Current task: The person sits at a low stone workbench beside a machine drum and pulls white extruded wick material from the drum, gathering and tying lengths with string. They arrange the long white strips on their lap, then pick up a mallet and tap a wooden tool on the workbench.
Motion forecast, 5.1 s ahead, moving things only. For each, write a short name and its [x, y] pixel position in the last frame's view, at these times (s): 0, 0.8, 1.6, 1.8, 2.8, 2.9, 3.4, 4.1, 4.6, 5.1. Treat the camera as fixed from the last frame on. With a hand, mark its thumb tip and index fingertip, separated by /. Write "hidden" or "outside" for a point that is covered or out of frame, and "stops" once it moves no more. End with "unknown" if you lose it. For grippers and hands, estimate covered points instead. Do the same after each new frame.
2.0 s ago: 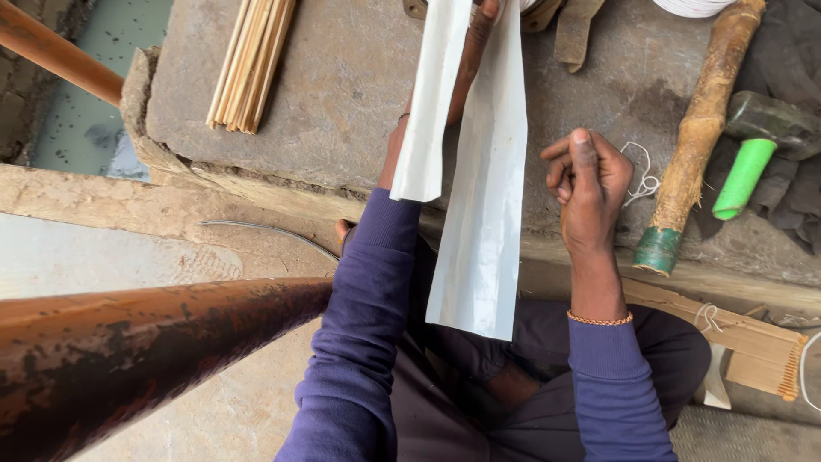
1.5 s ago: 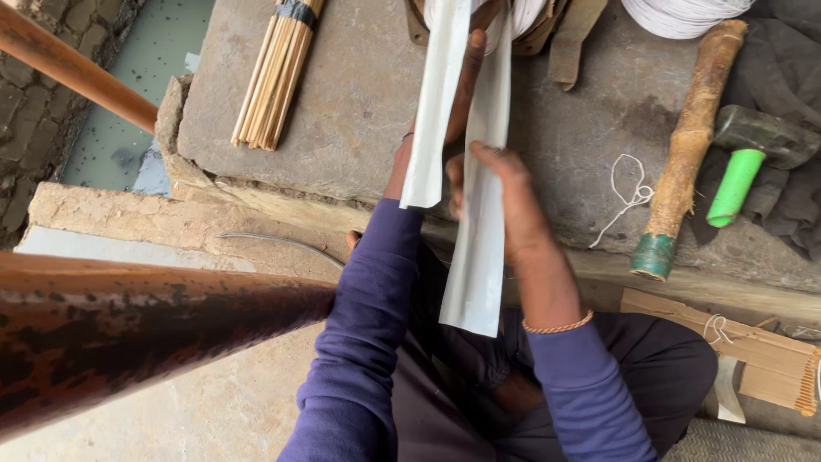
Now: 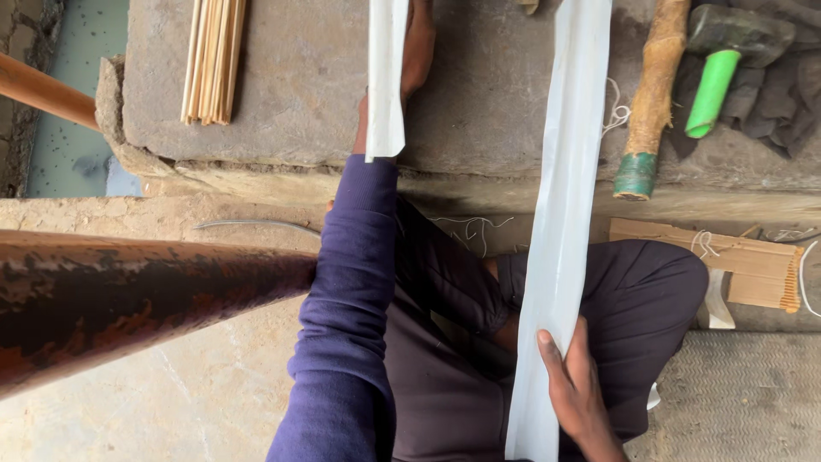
long white creased plastic strip: [562, 231] [572, 126] stops
short piece of white string: hidden hidden [341, 9] [316, 23] hidden hidden outside hidden hidden hidden
left hand: [429, 9]/[422, 10] outside [338, 13]/[348, 3] [286, 35]/[312, 29] outside outside [396, 12]/outside outside outside outside
right hand: [549, 332]/[554, 309] [439, 18]/[436, 9] [441, 24]/[432, 20] [439, 23]/[430, 17] outside outside [426, 7]/[441, 17] [511, 36]/outside [487, 47]/[482, 33] [478, 42]/[470, 31]

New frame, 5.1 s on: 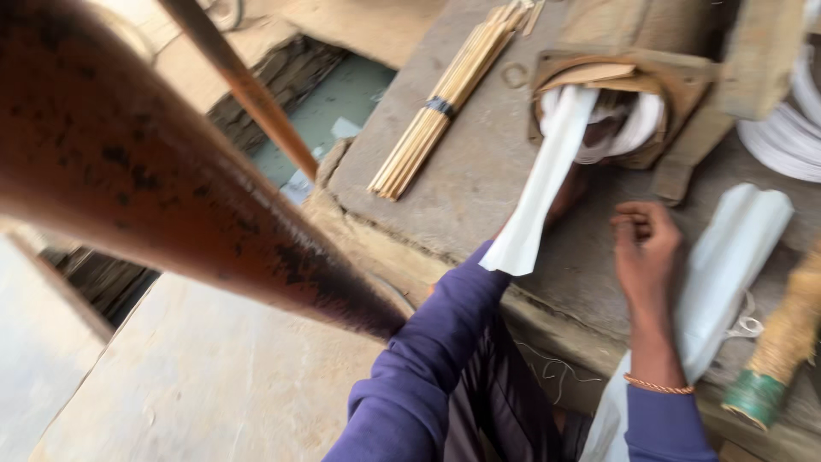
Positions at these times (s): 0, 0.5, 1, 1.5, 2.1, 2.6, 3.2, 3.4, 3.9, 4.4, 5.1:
long white creased plastic strip: [545, 177] [545, 177] [545, 177] [545, 177] [545, 177] [545, 177] [545, 177] [545, 177] [545, 177] [545, 177] [535, 209]
left hand: [588, 174]/[595, 139] [602, 163]/[604, 127] [613, 160]/[616, 123] [607, 163]/[611, 124] [613, 162]/[611, 122] [603, 164]/[604, 124] [586, 162]/[582, 152] [588, 178]/[578, 165] [590, 181]/[585, 147] [537, 248]/[512, 223] [507, 293]/[525, 287]
right hand: [621, 218]/[617, 208] [619, 220]/[615, 214] [621, 226]/[616, 218] [621, 226]/[616, 216] [622, 220]/[617, 211] [615, 148]/[625, 120] [588, 89]/[599, 71] [583, 91]/[595, 63] [579, 117]/[569, 94] [550, 140]/[548, 115] [554, 134]/[546, 125]

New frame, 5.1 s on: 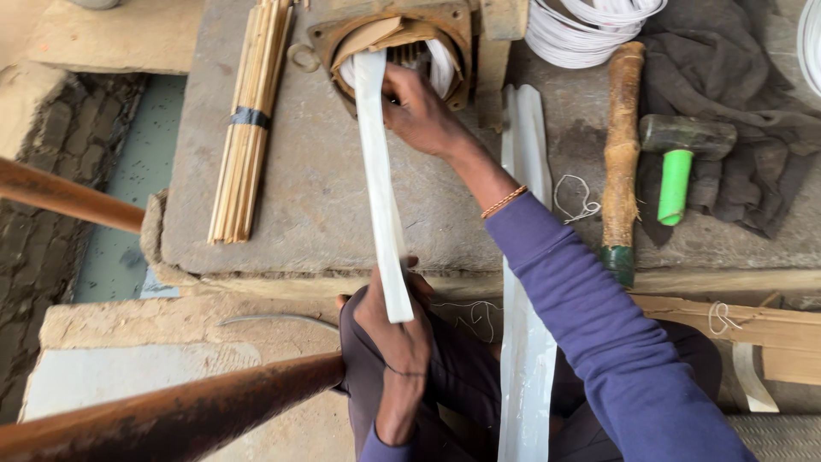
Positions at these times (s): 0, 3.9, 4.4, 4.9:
long white creased plastic strip: [380, 186] [440, 354] stops

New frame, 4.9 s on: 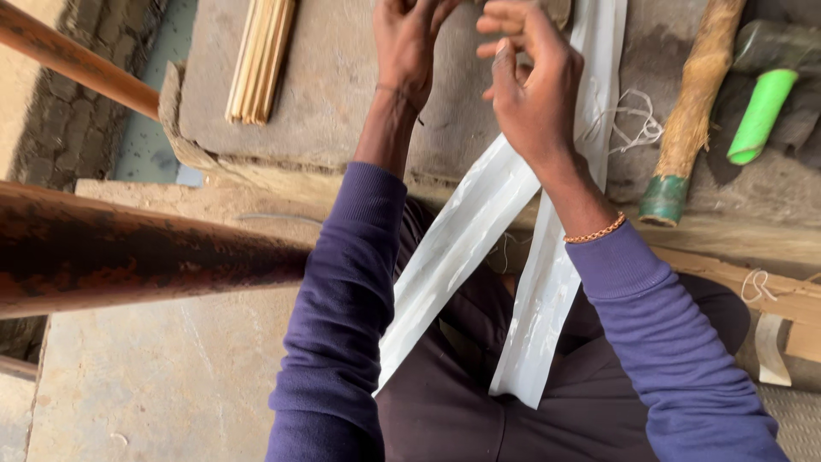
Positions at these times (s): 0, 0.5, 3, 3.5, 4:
right hand: [502, 39]/[491, 5] [440, 10]/outside outside [458, 28]/outside [455, 33]/outside

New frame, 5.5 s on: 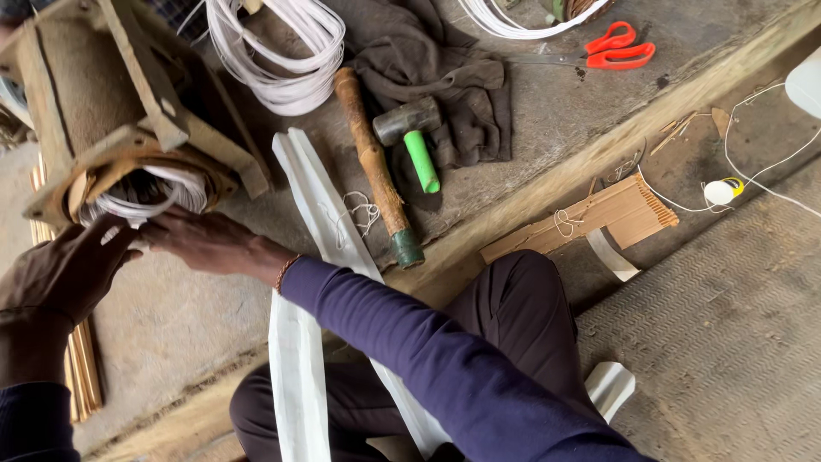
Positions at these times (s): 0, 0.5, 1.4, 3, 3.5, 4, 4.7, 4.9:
left hand: [140, 258]/[139, 231] [135, 215]/[134, 217] [125, 194]/[37, 208] [170, 213]/[162, 197] [154, 189]/[153, 189] [135, 214]/[94, 189] [130, 211]/[75, 197] [132, 191]/[51, 190]
right hand: [171, 236]/[94, 219] [169, 225]/[160, 219] [237, 239]/[179, 205] [175, 206]/[154, 199] [162, 209]/[154, 194] [198, 222]/[176, 191] [167, 246]/[130, 205] [227, 238]/[181, 209]

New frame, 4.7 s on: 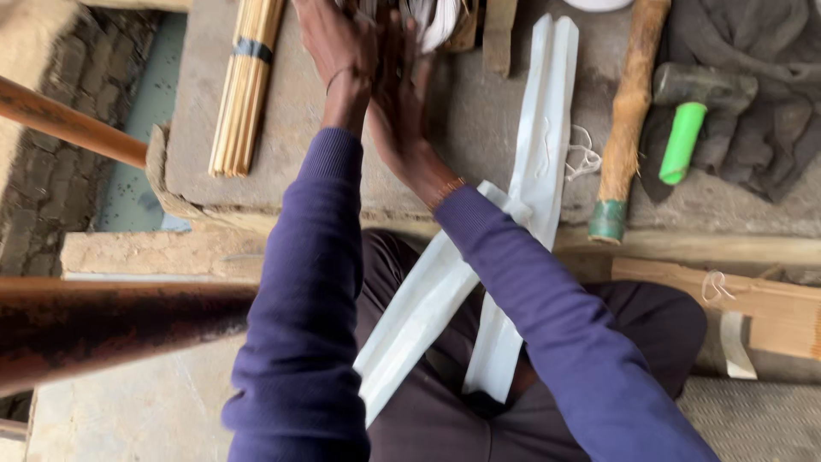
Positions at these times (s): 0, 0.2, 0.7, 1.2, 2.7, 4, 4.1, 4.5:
green-handled mallet: [693, 110] [693, 110] [693, 110] [723, 102] [651, 18] [685, 145] [720, 204] [499, 146]
thick wooden stick with green taped end: [630, 115] [630, 115] [630, 115] [630, 105] [407, 142] [365, 164] [355, 169] [373, 182]
left hand: [347, 7]/outside outside [366, 21]/outside [639, 225]/[586, 188] [413, 202]/[431, 212] [351, 203]/[367, 203] [340, 200]/[357, 201] [351, 210]/[360, 211]
right hand: [362, 67]/[378, 3] [413, 94]/[394, 36] [681, 149]/[728, 120] [722, 116]/[715, 119] [571, 39]/outside [649, 186]/[694, 178] [663, 187]/[696, 179] [488, 192]/[537, 168]

